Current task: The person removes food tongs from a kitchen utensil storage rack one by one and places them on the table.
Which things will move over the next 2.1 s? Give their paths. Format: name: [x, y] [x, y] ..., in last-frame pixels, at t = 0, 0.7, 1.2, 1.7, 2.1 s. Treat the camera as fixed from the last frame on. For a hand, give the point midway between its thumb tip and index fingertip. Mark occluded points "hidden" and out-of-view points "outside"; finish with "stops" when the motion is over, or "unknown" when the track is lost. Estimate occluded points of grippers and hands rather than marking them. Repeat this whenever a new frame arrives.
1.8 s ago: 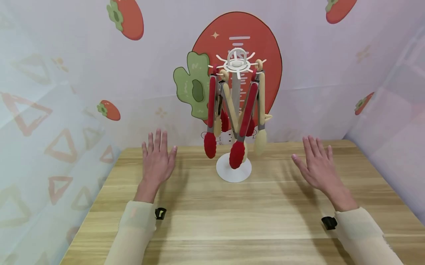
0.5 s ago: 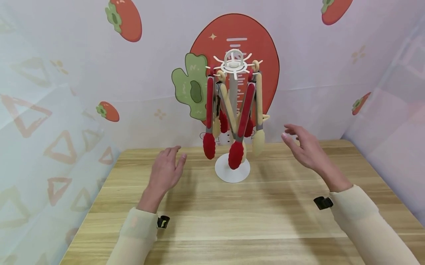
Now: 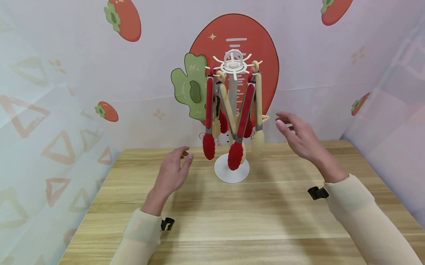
left hand: [187, 152] [191, 148] [192, 142] [192, 137] [191, 132]
right hand: [275, 118] [257, 105] [250, 103] stops

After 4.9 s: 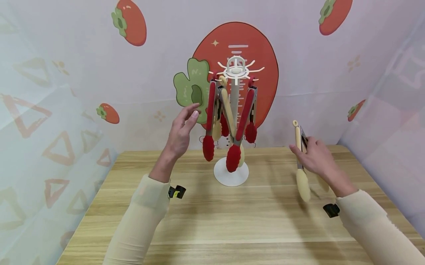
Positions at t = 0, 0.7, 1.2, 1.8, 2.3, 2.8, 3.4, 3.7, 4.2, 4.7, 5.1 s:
cream silicone-tipped tongs: [303, 159] [310, 172] [311, 176] [308, 178] [307, 179] [305, 180] [306, 180] [305, 181] [305, 185] stops
left hand: [195, 109] [199, 105] [200, 103] [201, 103] [202, 101] [202, 100] [207, 97] [210, 98] [212, 98] [214, 99] [214, 104]
right hand: [298, 144] [304, 160] [307, 163] [306, 164] [307, 168] [307, 169] [303, 164] [300, 164] [294, 160] [286, 159] [279, 158]

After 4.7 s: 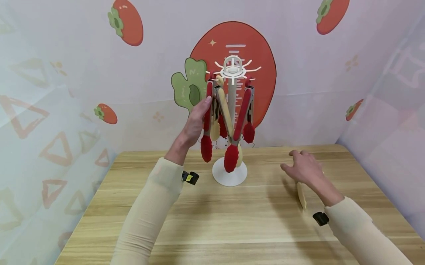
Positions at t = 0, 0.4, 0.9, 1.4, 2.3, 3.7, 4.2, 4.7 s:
red silicone-tipped tongs: [208, 117] [208, 118] [207, 116] [199, 114] [181, 127] [168, 164] [162, 176] [159, 180]
left hand: [211, 98] [211, 104] [208, 100] [199, 98] [180, 111] [171, 146] [164, 161] [158, 167]
right hand: [284, 159] [278, 158] [271, 153] [268, 144] [262, 135] [258, 129] [257, 128] [258, 124]

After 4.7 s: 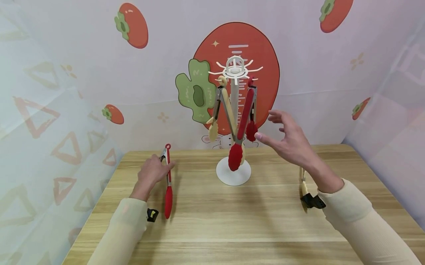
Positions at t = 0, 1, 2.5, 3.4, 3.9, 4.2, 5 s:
red silicone-tipped tongs: [164, 179] [158, 185] stops
left hand: [163, 166] [156, 175] [154, 179] [154, 177] [154, 177] [153, 177] [152, 172]
right hand: [261, 124] [256, 121] [249, 113] [244, 114] stops

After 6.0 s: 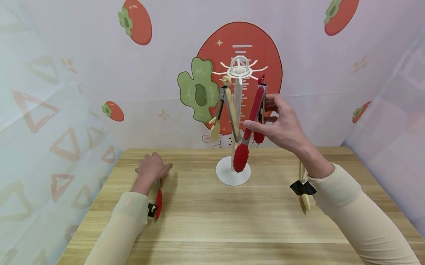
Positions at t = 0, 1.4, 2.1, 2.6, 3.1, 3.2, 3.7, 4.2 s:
red silicone-tipped tongs: [254, 120] [271, 132] [274, 138] [275, 149] [274, 159] [274, 160] [273, 166] [271, 169]
left hand: [160, 162] [172, 142] [177, 133] [179, 131] [183, 127] [183, 126] [186, 124] [189, 121]
right hand: [251, 110] [267, 123] [269, 130] [269, 140] [267, 151] [267, 153] [265, 158] [262, 161]

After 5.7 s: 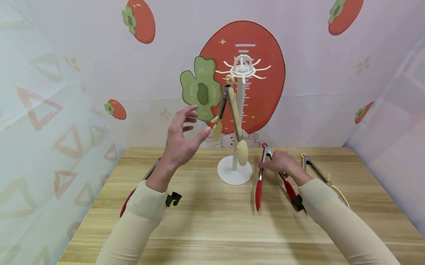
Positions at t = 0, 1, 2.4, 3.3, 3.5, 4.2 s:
left hand: [201, 117] [205, 116] [215, 111] [220, 109] [221, 109] [229, 109]

